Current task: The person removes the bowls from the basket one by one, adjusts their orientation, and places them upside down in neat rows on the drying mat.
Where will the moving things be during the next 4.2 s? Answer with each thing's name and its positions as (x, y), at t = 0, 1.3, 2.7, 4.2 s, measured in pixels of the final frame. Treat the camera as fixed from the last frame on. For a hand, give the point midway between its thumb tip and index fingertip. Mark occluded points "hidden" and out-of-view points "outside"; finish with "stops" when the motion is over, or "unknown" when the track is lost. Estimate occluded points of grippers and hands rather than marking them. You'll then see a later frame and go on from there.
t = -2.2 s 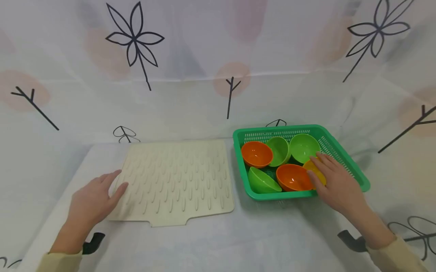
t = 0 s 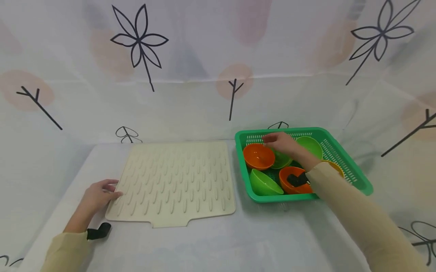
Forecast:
small orange plastic bowl: (259, 156) (260, 156) (256, 155) (215, 179)
left hand: (123, 188) (122, 190) (136, 180) (209, 181)
right hand: (269, 142) (277, 147) (275, 147) (232, 167)

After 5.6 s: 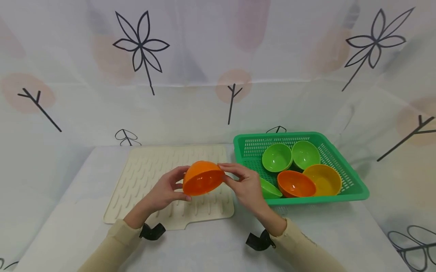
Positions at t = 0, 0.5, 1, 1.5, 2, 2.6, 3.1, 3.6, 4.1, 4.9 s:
small orange plastic bowl: (203, 178) (201, 175) (198, 179) (196, 180) (195, 181) (185, 176) (174, 171) (165, 167) (158, 163) (147, 157)
left hand: (201, 183) (197, 182) (193, 181) (191, 182) (189, 185) (183, 182) (173, 176) (165, 171) (161, 167) (149, 155)
right hand: (227, 172) (225, 172) (220, 176) (211, 181) (211, 181) (202, 175) (192, 171) (184, 171) (175, 168) (166, 164)

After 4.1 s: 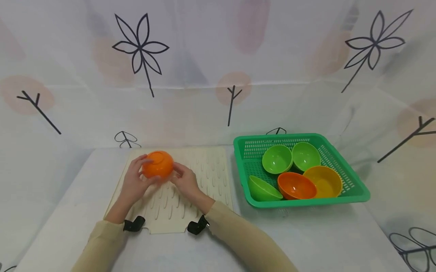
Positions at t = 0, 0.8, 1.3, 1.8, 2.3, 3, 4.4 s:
small orange plastic bowl: (157, 165) (147, 159) (148, 159) (147, 159) (147, 160) (148, 159) hidden
left hand: (161, 169) (148, 156) stops
right hand: (175, 170) (166, 166) (165, 167) (163, 165) (167, 157) (183, 141) (289, 140)

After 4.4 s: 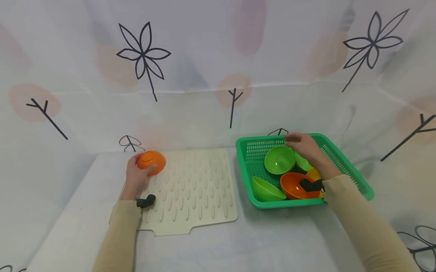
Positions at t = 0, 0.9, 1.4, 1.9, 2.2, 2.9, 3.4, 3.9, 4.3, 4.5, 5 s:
small green plastic bowl: (280, 160) (277, 159) (278, 155) (268, 151) (260, 153) (239, 161) (224, 171) (220, 173) (218, 174) stops
right hand: (291, 141) (295, 150) (297, 148) (286, 145) (278, 147) (256, 154) (242, 162) (239, 165) (237, 166) stops

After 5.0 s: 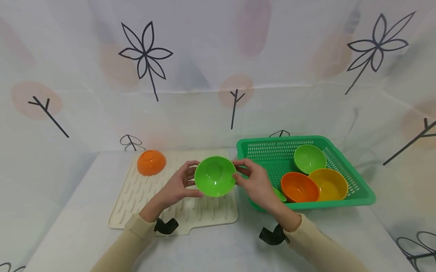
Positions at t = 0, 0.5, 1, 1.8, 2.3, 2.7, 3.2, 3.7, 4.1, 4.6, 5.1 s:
small green plastic bowl: (215, 176) (213, 176) (212, 175) (218, 177) (215, 182) (214, 186) (210, 184) (206, 179) (198, 170) (190, 165) (186, 162)
left hand: (209, 180) (208, 179) (207, 181) (215, 187) (211, 180) (212, 185) (209, 185) (206, 180) (199, 173) (193, 166) (190, 162)
right hand: (238, 170) (237, 171) (236, 172) (234, 173) (232, 178) (229, 181) (228, 181) (221, 178) (213, 173) (207, 168) (203, 164)

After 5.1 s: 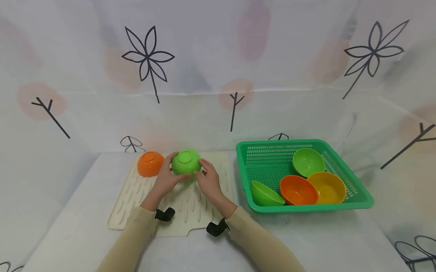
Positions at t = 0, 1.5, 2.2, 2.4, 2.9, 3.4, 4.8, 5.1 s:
small green plastic bowl: (266, 195) (266, 195) (266, 195) (266, 195) (266, 195) (266, 195) (258, 181) (261, 177)
right hand: (203, 165) (198, 164) (204, 169) (215, 170) (257, 152) (261, 161) (264, 171) (269, 165)

